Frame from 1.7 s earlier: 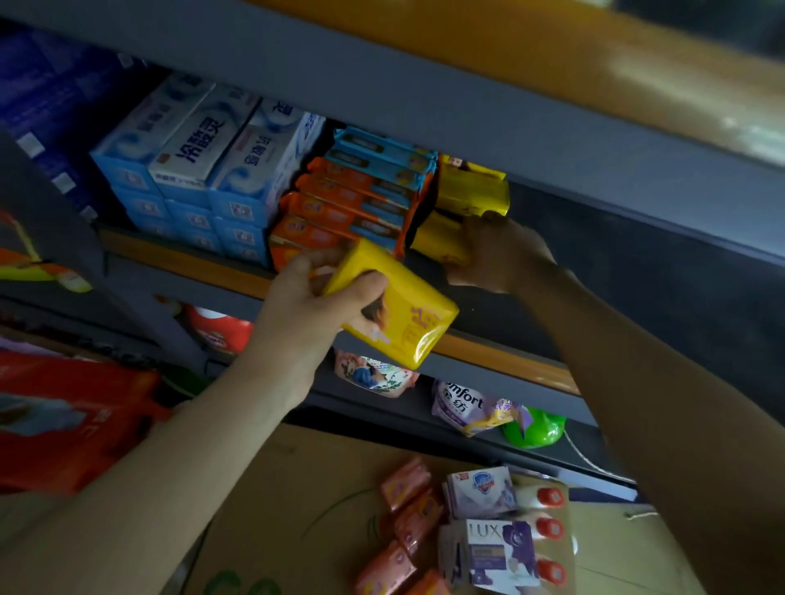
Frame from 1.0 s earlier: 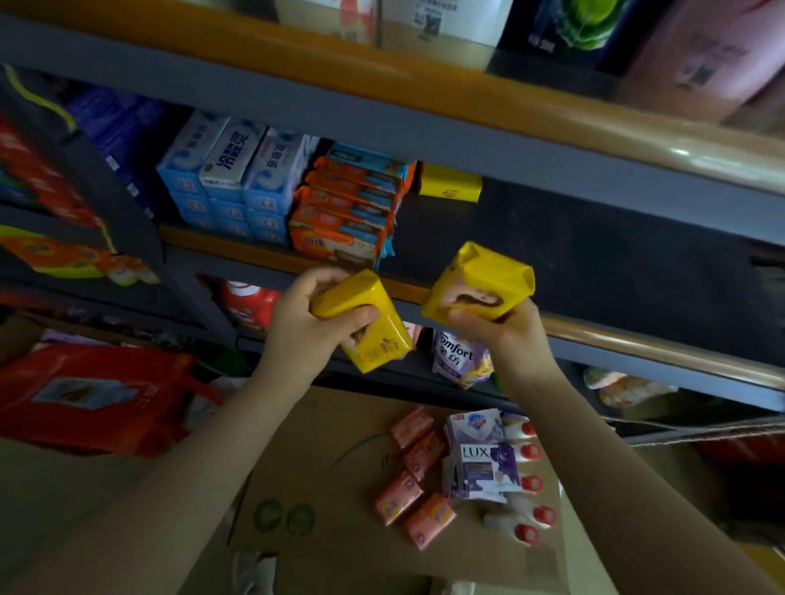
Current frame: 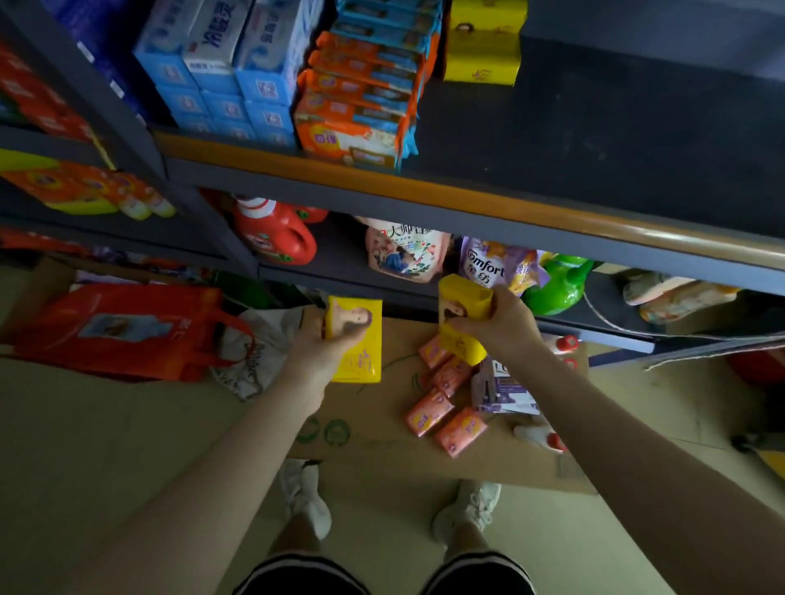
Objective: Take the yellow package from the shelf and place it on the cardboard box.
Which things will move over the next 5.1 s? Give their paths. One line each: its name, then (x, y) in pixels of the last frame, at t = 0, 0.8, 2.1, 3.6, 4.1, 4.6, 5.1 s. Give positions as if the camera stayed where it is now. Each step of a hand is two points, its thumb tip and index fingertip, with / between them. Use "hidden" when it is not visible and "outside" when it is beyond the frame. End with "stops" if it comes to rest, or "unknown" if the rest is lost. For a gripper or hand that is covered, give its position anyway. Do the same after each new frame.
yellow soap package: (355, 339) (371, 352) (392, 352) stops
yellow soap package: (464, 318) (406, 385) hidden (408, 390) stops
yellow soap package: (482, 58) (482, 58) (474, 34) (561, 156) (465, 268) (395, 325) (331, 344)
yellow soap package: (488, 15) hidden hidden (661, 160) (536, 278) (471, 329) (416, 370)
left hand: (370, 320)/(359, 315) (372, 343)/(368, 337) (419, 122)/(412, 80) (529, 181)/(529, 124) (446, 250)/(483, 277) (409, 342)/(404, 307) (343, 340)/(338, 320)
right hand: (450, 320)/(473, 305) (408, 374)/(430, 383) (461, 79)/outside (608, 202)/(647, 133) (550, 256)/(501, 272) (455, 337)/(457, 313) (405, 370)/(421, 368)

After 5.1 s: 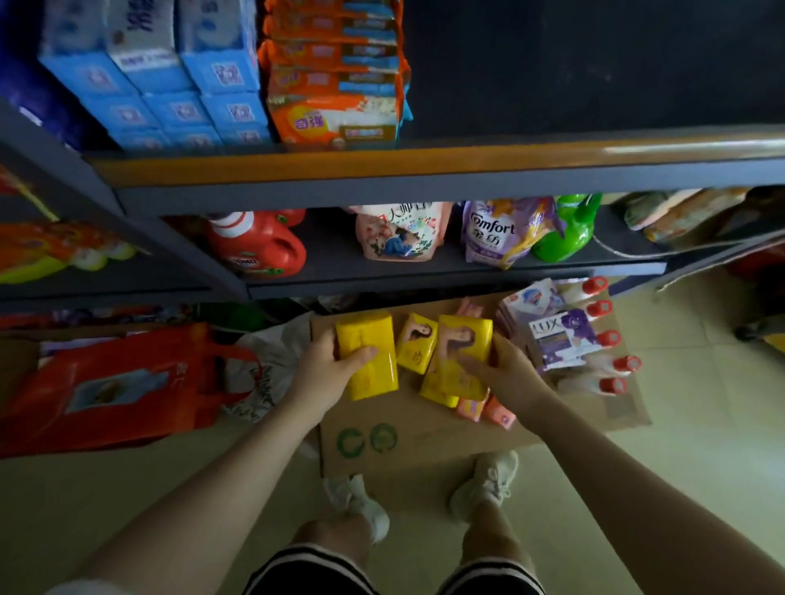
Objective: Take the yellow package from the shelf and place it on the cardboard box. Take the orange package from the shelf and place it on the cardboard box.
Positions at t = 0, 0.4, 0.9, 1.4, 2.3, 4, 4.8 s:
yellow soap package: (368, 355) (374, 409) (394, 405) (382, 412) stops
yellow soap package: (464, 356) (431, 424) (438, 425) stops
orange and blue soap package: (335, 59) (335, 59) (335, 59) (335, 59) (392, 70) (330, 264) (342, 332)
orange and blue soap package: (335, 109) (335, 109) (335, 109) (335, 109) (419, 116) (459, 253) (444, 310)
left hand: (377, 345)/(364, 326) (378, 398)/(361, 382) (387, 401)/(369, 375) (330, 255)/(341, 228) (377, 130)/(354, 51) (373, 298)/(402, 298) (347, 330)/(315, 294)
right hand: (451, 359)/(463, 351) (428, 425)/(444, 413) (439, 385)/(436, 387) (395, 131)/(400, 89) (460, 132)/(452, 80) (443, 265)/(462, 250) (430, 318)/(457, 292)

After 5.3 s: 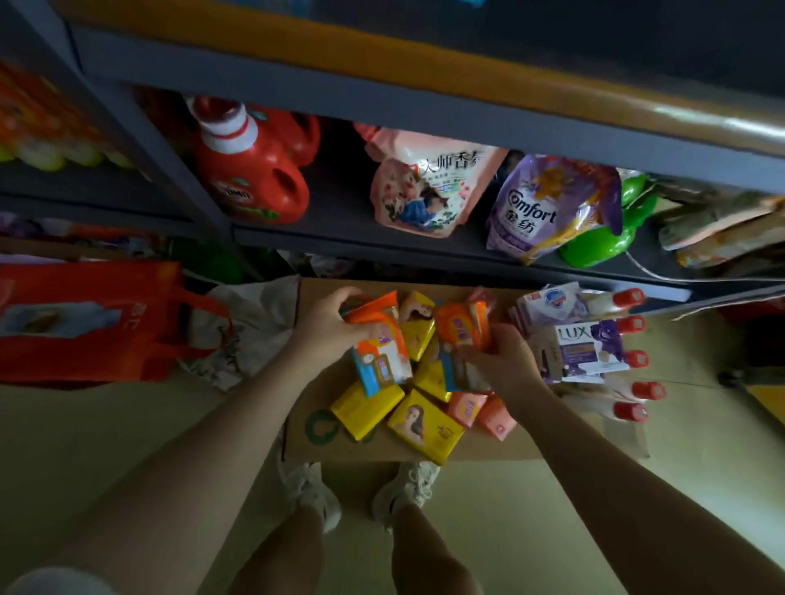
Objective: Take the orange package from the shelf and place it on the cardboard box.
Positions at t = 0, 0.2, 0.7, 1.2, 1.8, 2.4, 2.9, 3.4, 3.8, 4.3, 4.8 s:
yellow soap package: (365, 407) (365, 407) (365, 407) (385, 399) (405, 395) (435, 428) (437, 426) (441, 435) stops
yellow soap package: (426, 426) (426, 426) (426, 426) (411, 426) (435, 418) (480, 468) (451, 488) (428, 504) (380, 494) (376, 489) outside
orange and blue soap package: (379, 342) (420, 357) (445, 362) (452, 349) stops
orange and blue soap package: (464, 345) (486, 357) (484, 361) (497, 354) stops
left hand: (386, 325)/(370, 293) (432, 335)/(418, 310) (442, 350)/(433, 307) (384, 425)/(359, 366) (411, 392)/(382, 357) (432, 399)/(404, 364) (444, 435)/(416, 381) (436, 539)/(445, 528) (376, 497)/(390, 477) (370, 501)/(389, 478) outside/(612, 594)
right hand: (451, 346)/(472, 338) (478, 355)/(491, 353) (481, 364)/(496, 356) (421, 448)/(440, 429) (436, 448)/(455, 419) (487, 413)/(499, 401) (482, 465)/(488, 448) (491, 536)/(492, 526) (442, 512)/(440, 511) (440, 502)/(438, 501) outside/(581, 567)

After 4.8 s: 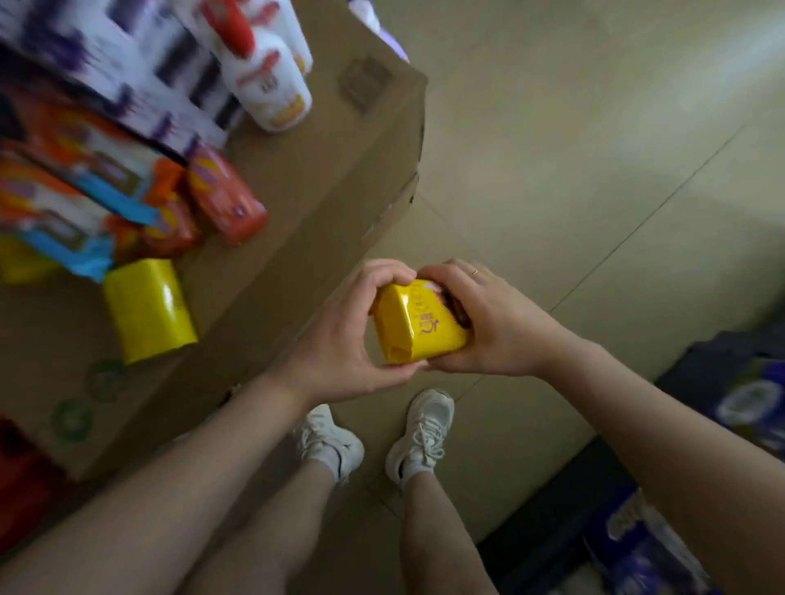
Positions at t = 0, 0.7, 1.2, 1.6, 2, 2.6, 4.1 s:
yellow soap package: (150, 309) (148, 298) (113, 300) (125, 296) (95, 298) (39, 303) (39, 303)
yellow soap package: (420, 321) (242, 259) (198, 283) (186, 290) (19, 293) outside outside
orange and blue soap package: (51, 218) (51, 218) (51, 218) (51, 218) (51, 218) (46, 197) outside
left hand: (429, 361)/(418, 272) (185, 313)/(116, 296) (117, 314)/(79, 279) (139, 322)/(95, 275) outside/(1, 268) outside/(3, 249) outside
right hand: (419, 367)/(414, 275) (228, 301)/(286, 268) (147, 294)/(253, 258) (177, 283)/(197, 296) (12, 307)/(55, 295) (46, 248)/(75, 167) outside

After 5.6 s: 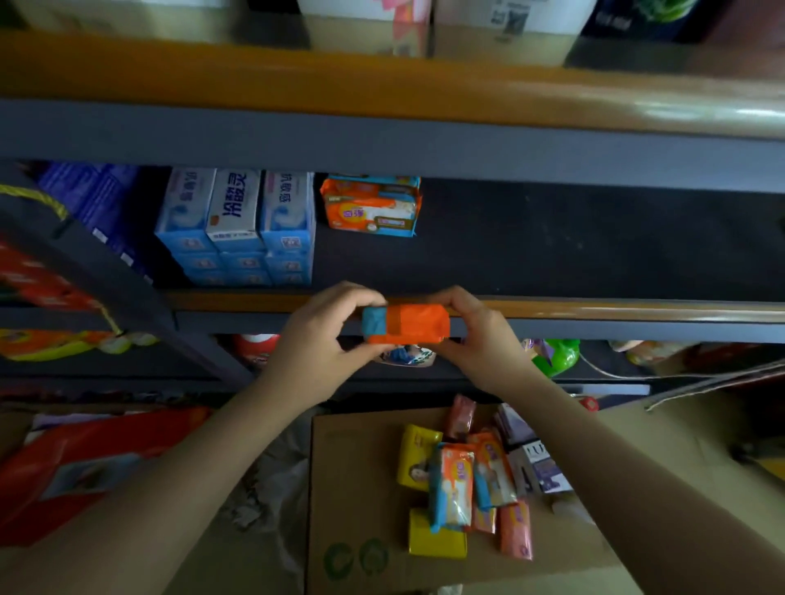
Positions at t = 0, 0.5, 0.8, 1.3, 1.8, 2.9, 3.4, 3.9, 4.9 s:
orange and blue soap package: (406, 324) (378, 323) (399, 333) (383, 416) (379, 451) (373, 459) stops
orange and blue soap package: (372, 209) (372, 209) (372, 209) (372, 209) (372, 209) (363, 227) (381, 355) (397, 381) (364, 469)
left hand: (391, 342)/(385, 300) (372, 353)/(350, 307) (372, 356)/(407, 359) (376, 443)/(370, 422) (379, 464)/(367, 468) (304, 323)/(306, 287) (297, 346)/(306, 291) (329, 355)/(340, 327) (357, 450)/(349, 453)
right hand: (420, 340)/(422, 307) (392, 326)/(409, 276) (457, 280)/(425, 274) (417, 389)/(410, 364) (428, 417)/(421, 418) (389, 232)/(389, 201) (390, 351)/(364, 358) (383, 401)/(386, 370) (420, 417)/(412, 420)

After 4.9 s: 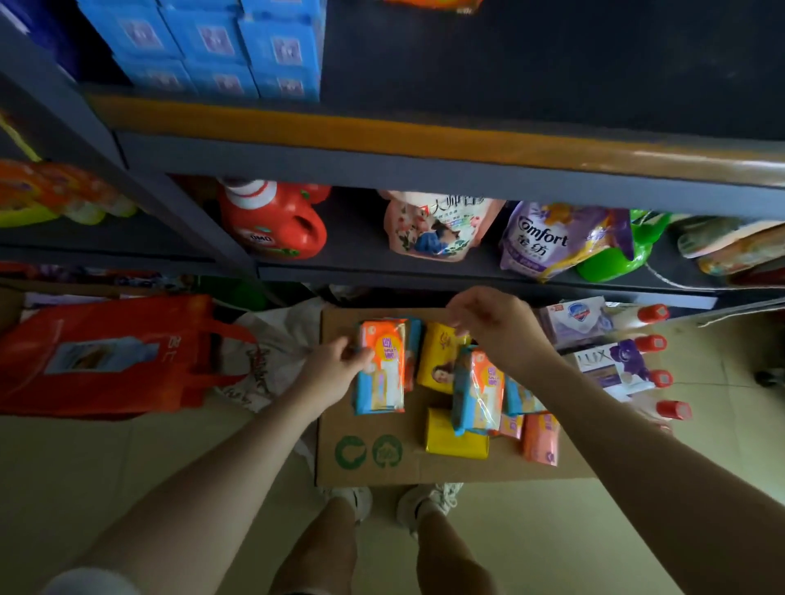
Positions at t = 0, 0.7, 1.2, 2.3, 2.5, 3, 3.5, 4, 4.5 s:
orange and blue soap package: (435, 5) (435, 5) outside (439, 148) (421, 228) (391, 265) (448, 299) (403, 365) (401, 359)
left hand: (374, 345)/(364, 348) (370, 326)/(368, 302) (339, 151)/(320, 93) (386, 196)/(362, 93) (399, 241)/(373, 150) (384, 293)/(470, 319) (423, 352)/(438, 284) (401, 365)/(389, 353) (396, 354)/(382, 347)
right hand: (458, 310)/(447, 312) (473, 265)/(453, 259) outside (456, 178)/(488, 82) (428, 275)/(450, 196) (505, 210)/(480, 215) (494, 355)/(500, 253) (475, 299)/(463, 330) (479, 273)/(468, 276)

